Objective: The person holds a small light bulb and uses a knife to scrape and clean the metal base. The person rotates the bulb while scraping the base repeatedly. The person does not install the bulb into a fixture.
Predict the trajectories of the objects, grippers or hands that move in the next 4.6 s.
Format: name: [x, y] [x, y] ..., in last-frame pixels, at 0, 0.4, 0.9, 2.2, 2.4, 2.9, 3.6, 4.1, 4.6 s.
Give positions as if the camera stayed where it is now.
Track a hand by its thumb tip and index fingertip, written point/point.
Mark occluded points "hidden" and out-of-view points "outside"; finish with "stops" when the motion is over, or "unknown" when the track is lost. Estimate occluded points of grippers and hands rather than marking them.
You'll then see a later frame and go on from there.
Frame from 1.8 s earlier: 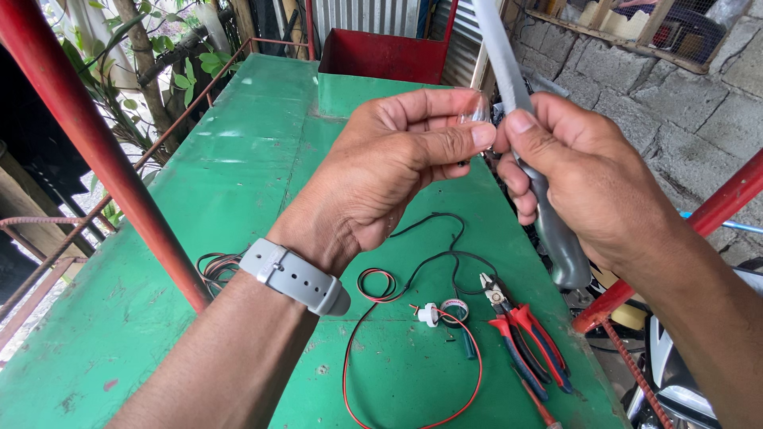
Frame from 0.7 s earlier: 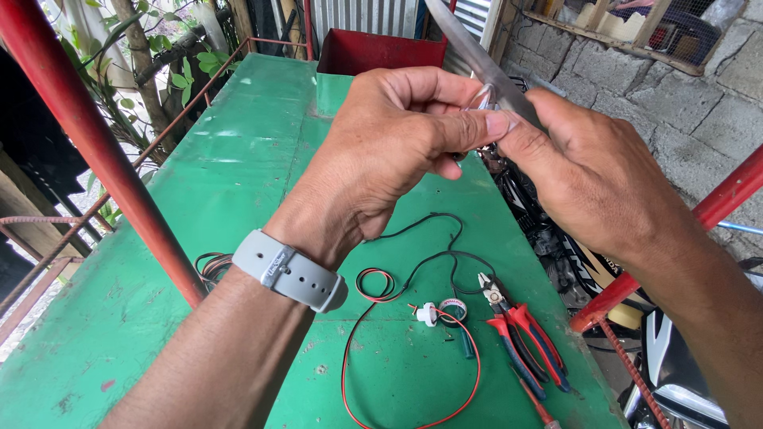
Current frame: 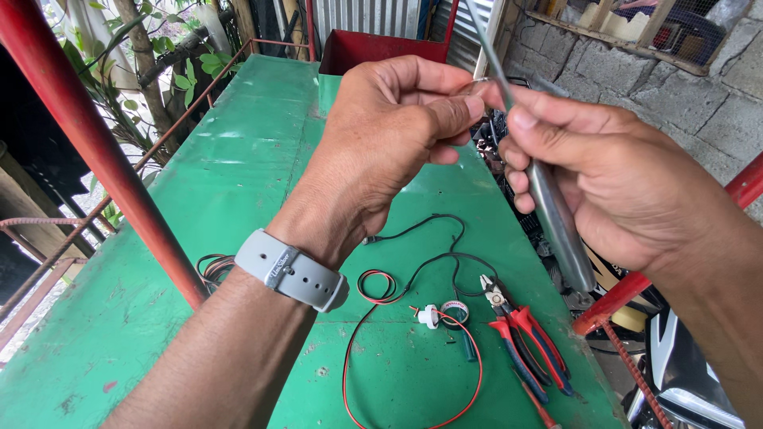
small clear light bulb: [478, 89] [473, 97] [470, 93] [468, 96] [466, 97] [461, 96] stops
steel knife: [516, 122] [495, 125] [494, 121] [490, 122] [498, 118] [495, 121] stops
left hand: [477, 100]/[473, 85] [470, 97]/[467, 87] [466, 98]/[462, 93] [467, 102]/[458, 94] [466, 105]/[461, 92] [469, 106]/[458, 91] [469, 113]/[457, 93] stops
right hand: [522, 115]/[483, 105] [517, 130]/[478, 91] [510, 123]/[476, 96] [508, 124]/[477, 100] [509, 118]/[482, 101] [508, 118]/[480, 98] [511, 115]/[483, 95] [509, 118]/[483, 99] [507, 122]/[477, 97]

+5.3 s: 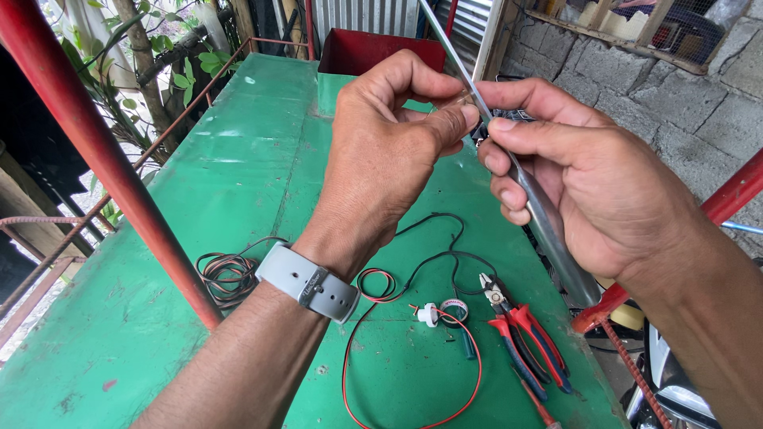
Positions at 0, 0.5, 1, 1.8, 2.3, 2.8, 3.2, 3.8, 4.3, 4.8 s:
small clear light bulb: [460, 100] [460, 103] [463, 103] [465, 113] [463, 117] [458, 114] [471, 110] [449, 132] [447, 136] [449, 142]
steel knife: [492, 125] [491, 124] [498, 124] [491, 127] [489, 130] [506, 128] [495, 127] [487, 135] [485, 141] [490, 145]
left hand: [474, 111]/[457, 104] [472, 113]/[458, 103] [473, 112]/[463, 101] [454, 100]/[462, 106] [450, 100]/[462, 106] [443, 103]/[457, 103] [459, 108]/[467, 107] [446, 111]/[459, 111] [444, 119]/[456, 121] [445, 124]/[458, 129]
right hand: [507, 124]/[478, 101] [509, 126]/[479, 105] [510, 124]/[485, 107] [508, 131]/[474, 106] [507, 136]/[477, 111] [521, 126]/[483, 101] [510, 131]/[474, 106] [510, 136]/[475, 111] [500, 139]/[473, 117] [499, 142]/[475, 124]

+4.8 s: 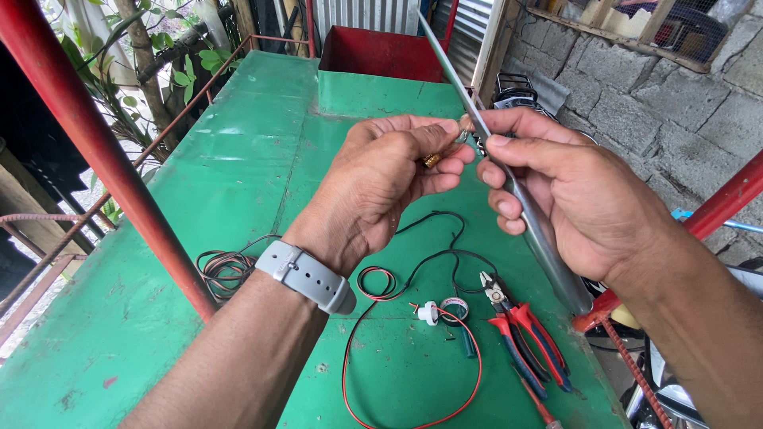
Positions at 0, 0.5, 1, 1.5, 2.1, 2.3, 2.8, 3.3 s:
small clear light bulb: [449, 143] [452, 136] [440, 141] [446, 151] [447, 139] [458, 138] [458, 126] [449, 124]
steel knife: [490, 147] [492, 144] [478, 155] [487, 155] [485, 151] [483, 151] [485, 147] [519, 147]
left hand: [445, 125]/[459, 130] [449, 115]/[460, 133] [434, 115]/[451, 140] [434, 133]/[453, 143] [433, 125]/[451, 122] [448, 123]/[453, 121] [445, 120]/[450, 119] [429, 112]/[445, 99]
right hand: [499, 143]/[475, 126] [502, 140]/[484, 129] [489, 149]/[463, 128] [495, 150]/[470, 136] [496, 145]/[468, 131] [494, 145]/[467, 127] [493, 143]/[465, 125] [528, 120]/[491, 133]

